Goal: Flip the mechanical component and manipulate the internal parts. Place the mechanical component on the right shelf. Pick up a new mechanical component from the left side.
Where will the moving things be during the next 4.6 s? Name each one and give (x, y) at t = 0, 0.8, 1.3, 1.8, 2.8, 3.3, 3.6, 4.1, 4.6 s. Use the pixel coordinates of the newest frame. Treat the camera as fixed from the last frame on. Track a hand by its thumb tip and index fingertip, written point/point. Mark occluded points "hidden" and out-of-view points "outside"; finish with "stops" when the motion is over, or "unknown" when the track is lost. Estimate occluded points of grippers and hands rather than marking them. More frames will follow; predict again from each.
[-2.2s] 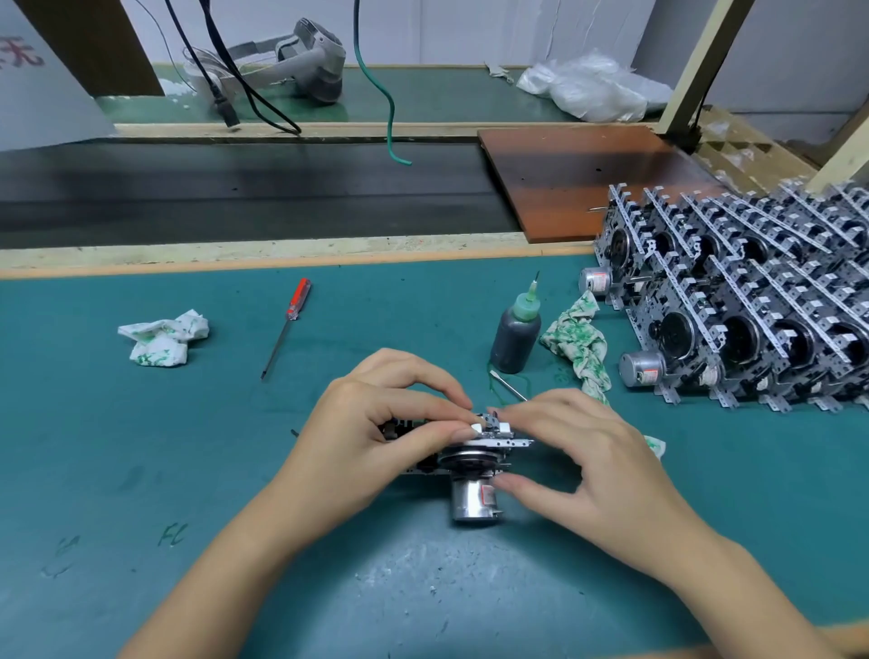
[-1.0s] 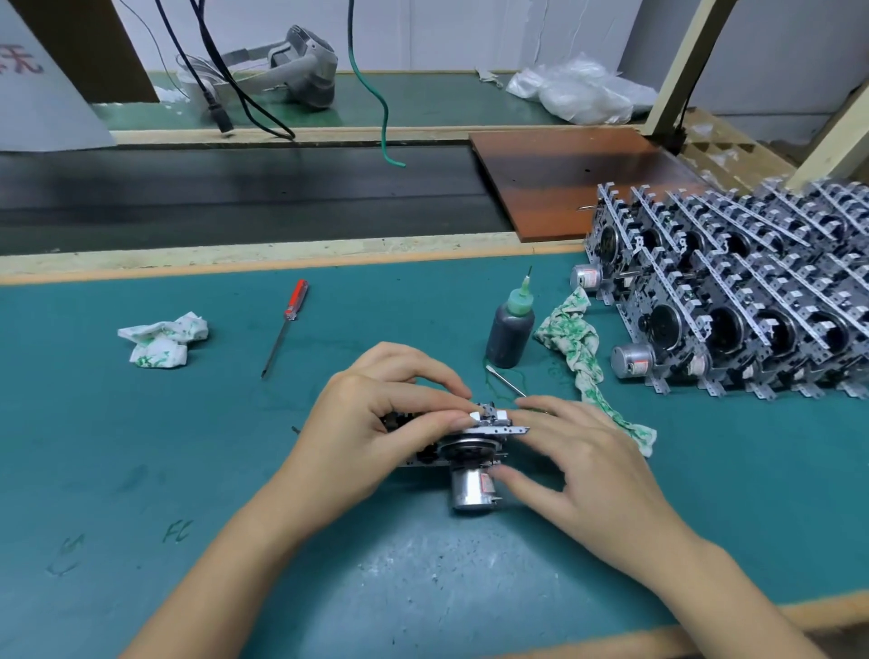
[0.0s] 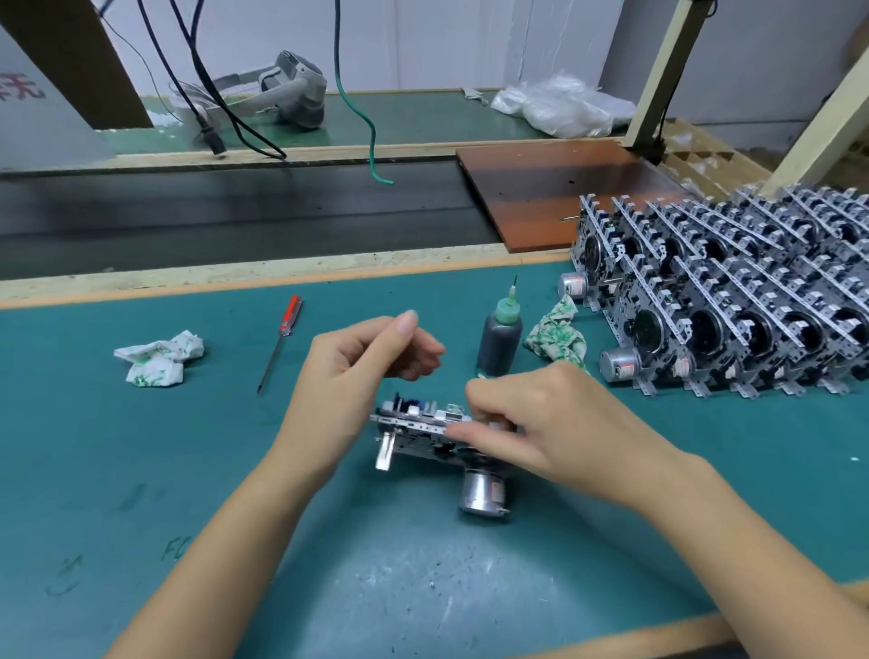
metal cassette mechanism with motor: (445, 442) (548, 160) (544, 255) (554, 255) stops
metal cassette mechanism with motor: hidden hidden hidden hidden outside outside (198, 400) (420, 428) (425, 432)
left hand: (421, 316)/(445, 358) (486, 165)/(502, 134) (506, 292)/(531, 254) (388, 261)/(405, 265) outside outside (197, 433)/(171, 424) (415, 489)/(385, 475) (416, 507)/(402, 387)
right hand: (442, 427)/(499, 426) (563, 93)/(585, 148) (554, 211)/(564, 223) (327, 172)/(358, 170) outside outside (256, 413)/(240, 391) (434, 460)/(435, 475) (457, 442)/(461, 447)

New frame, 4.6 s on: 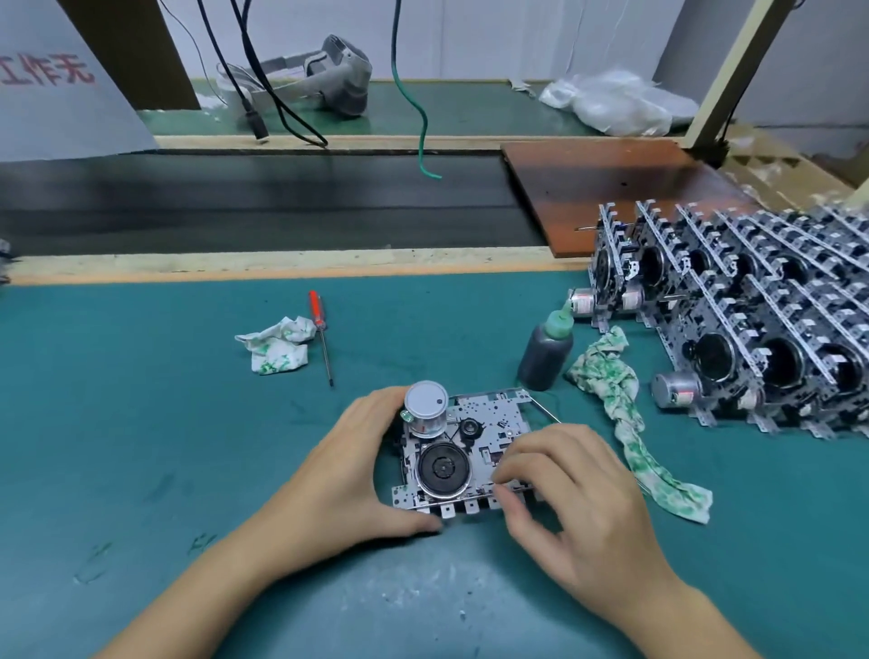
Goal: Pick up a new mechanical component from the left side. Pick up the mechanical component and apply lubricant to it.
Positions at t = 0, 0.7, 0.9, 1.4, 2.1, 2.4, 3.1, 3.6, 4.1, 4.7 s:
metal cassette mechanism with motor: (464, 451) (473, 458) (475, 459) (478, 464) (478, 468) (479, 469) (479, 468) (471, 454) (458, 396) (457, 401)
dark lubricant bottle with green nozzle: (546, 352) (546, 352) (546, 352) (548, 352) (568, 362) (539, 371) (534, 372) (630, 338) (605, 360) (572, 372)
left hand: (450, 531)/(443, 400) (466, 548)/(446, 403) (461, 553)/(446, 398) (484, 442)/(456, 396) (455, 451)/(455, 401) (455, 447)/(455, 396) (456, 446)/(454, 397) (457, 399)/(444, 372) (497, 389)/(543, 370) (490, 392)/(482, 339)
right hand: (500, 467)/(502, 470) (537, 431)/(530, 431) (544, 421)/(538, 417) (517, 362)/(541, 332) (581, 326)/(559, 355) (525, 334)/(530, 365) (517, 338)/(530, 360) (672, 300)/(622, 322) (638, 314)/(591, 342) (566, 339)/(542, 357)

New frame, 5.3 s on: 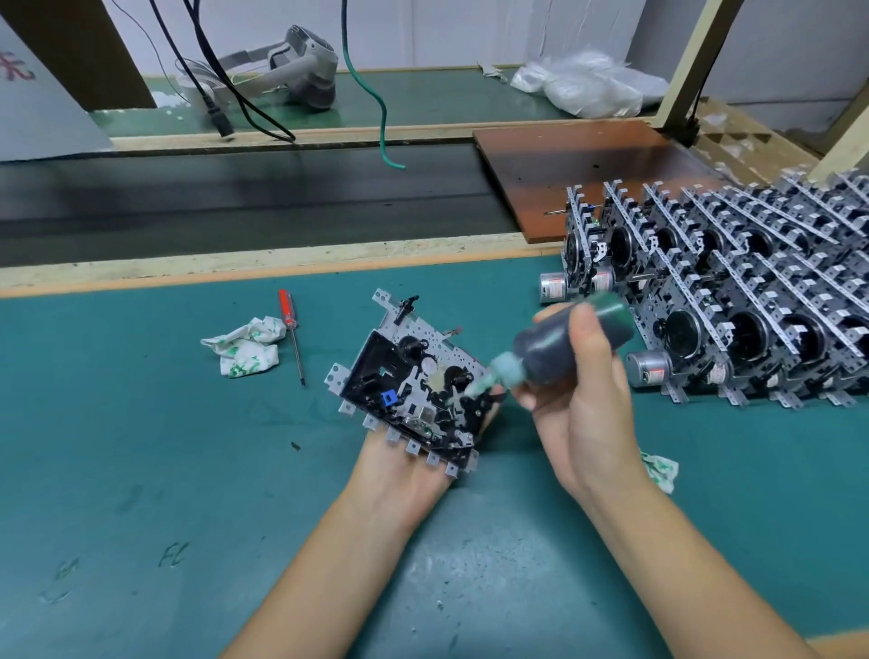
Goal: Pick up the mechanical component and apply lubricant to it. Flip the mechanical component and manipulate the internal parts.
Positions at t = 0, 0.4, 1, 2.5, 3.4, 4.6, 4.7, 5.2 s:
metal cassette mechanism with motor: (417, 387) (446, 412) (421, 451) (403, 445) (415, 444) (442, 461) stops
dark lubricant bottle with green nozzle: (559, 345) (531, 325) (492, 336) stops
green-handled screwdriver: (540, 415) (540, 415) hidden (518, 478) (531, 492) (523, 433) stops
left hand: (437, 369)/(458, 359) (433, 372)/(411, 344) (408, 438)/(413, 391) (353, 370)/(450, 406) (368, 367)/(450, 401) (451, 579)/(375, 515) (457, 562)/(367, 533) (418, 523)/(338, 540)
right hand: (562, 309)/(535, 322) (492, 341)/(529, 313) (414, 510)/(421, 363) (449, 440)/(478, 503) (448, 446)/(525, 480) (480, 507)/(532, 481) (479, 501)/(532, 481) (477, 512)/(533, 487)

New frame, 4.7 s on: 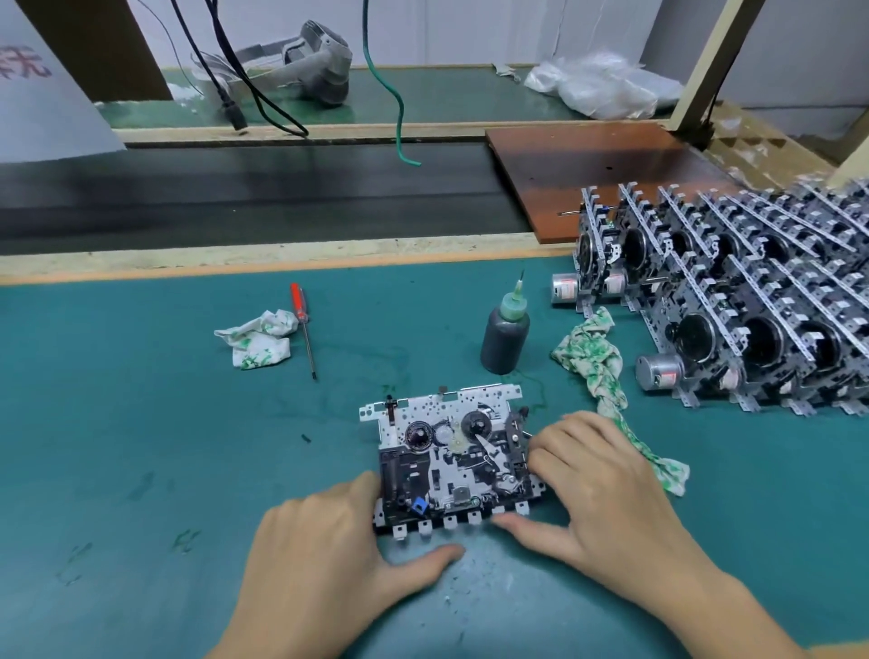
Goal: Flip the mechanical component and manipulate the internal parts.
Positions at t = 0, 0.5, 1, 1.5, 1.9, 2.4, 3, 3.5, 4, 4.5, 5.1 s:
metal cassette mechanism with motor: (452, 458) (455, 453) (456, 454) (461, 453) (461, 451) (461, 456) (461, 459) (465, 464) (454, 467) (448, 458) (470, 448)
left hand: (467, 558)/(376, 528) (428, 519)/(347, 533) (451, 523)/(355, 530) (460, 524)/(359, 527) (455, 542)/(357, 522) (437, 553)/(365, 534) (459, 541)/(365, 546) (471, 563)/(387, 547) (415, 466)/(348, 521) (407, 412)/(319, 489) (482, 434)/(484, 413)
right hand: (488, 499)/(541, 481) (486, 509)/(542, 487) (484, 509)/(541, 490) (491, 498)/(547, 483) (491, 499)/(546, 484) (493, 497)/(549, 484) (493, 514)/(554, 495) (485, 508)/(552, 489) (507, 466)/(570, 503) (482, 420)/(537, 483) (482, 464)/(477, 411)

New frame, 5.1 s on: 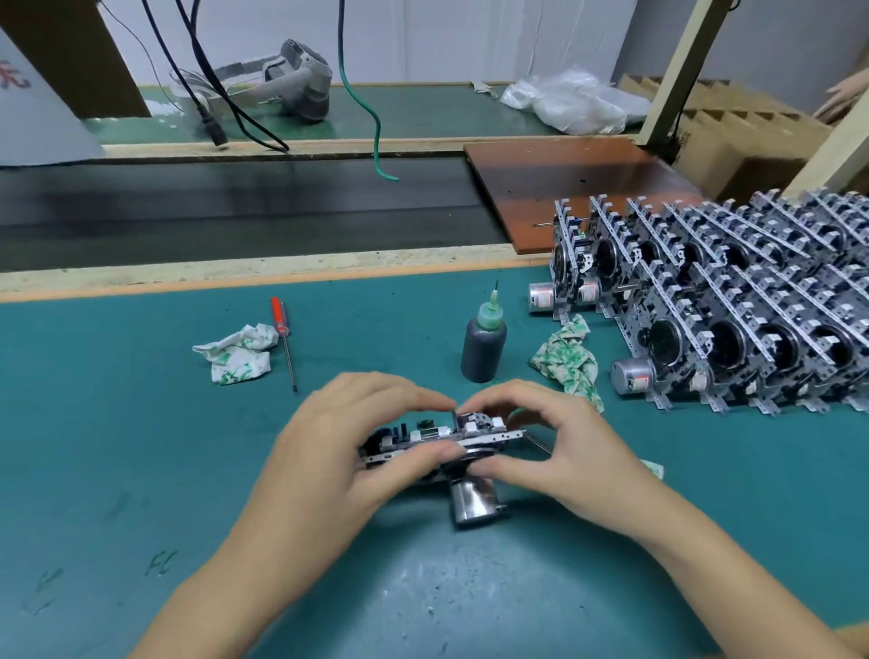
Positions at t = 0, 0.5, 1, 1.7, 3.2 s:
metal cassette mechanism with motor: (448, 455) (455, 457) (456, 456) (467, 456) (603, 352)
left hand: (458, 440)/(461, 420) (461, 433)/(478, 427) (461, 435)/(483, 416) (466, 416)/(492, 412) (604, 450)/(604, 365)
right hand: (461, 471)/(456, 418) (459, 475)/(454, 422) (480, 446)/(497, 424) (479, 454)/(506, 438) (627, 342)/(651, 376)

